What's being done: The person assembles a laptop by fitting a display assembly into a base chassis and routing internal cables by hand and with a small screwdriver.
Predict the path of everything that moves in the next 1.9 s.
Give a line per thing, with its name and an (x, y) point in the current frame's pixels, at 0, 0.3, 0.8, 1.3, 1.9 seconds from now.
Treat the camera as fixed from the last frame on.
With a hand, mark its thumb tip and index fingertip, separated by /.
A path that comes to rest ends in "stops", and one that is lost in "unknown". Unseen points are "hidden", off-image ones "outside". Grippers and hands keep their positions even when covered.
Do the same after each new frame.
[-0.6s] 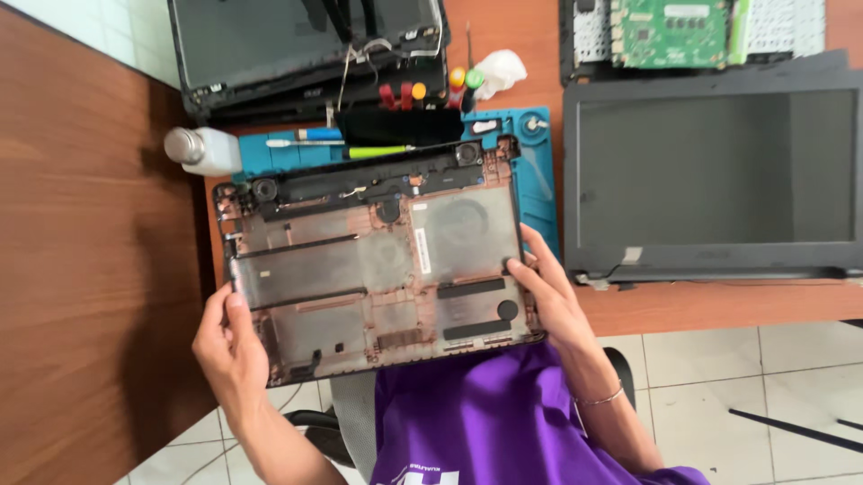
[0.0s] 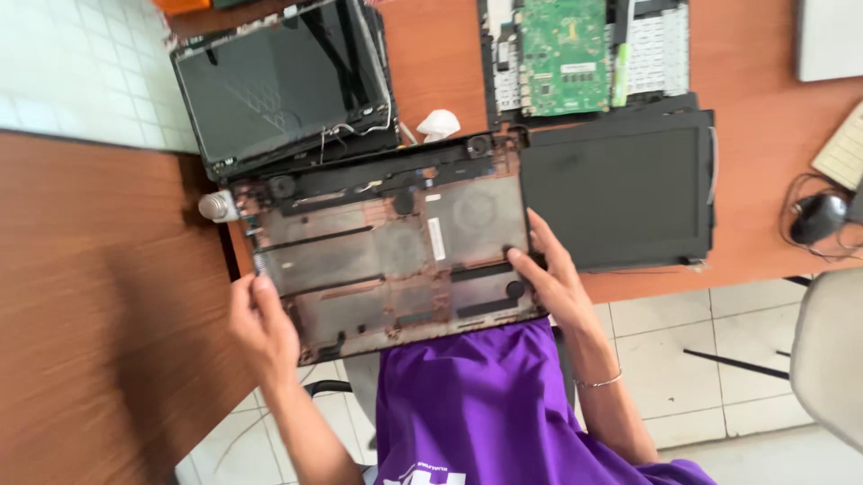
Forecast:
laptop bottom chassis shell: (391, 245) (497, 214) (608, 109) (608, 53) (607, 48)
left hand: (261, 283)/(264, 279) (358, 227)/(352, 220) (473, 117)/(469, 105) (487, 58)/(484, 46) (505, 69)/(485, 49)
right hand: (512, 254)/(521, 210) (618, 228)/(625, 185) (720, 146)/(743, 98) (712, 74)/(724, 37) (707, 71)/(720, 32)

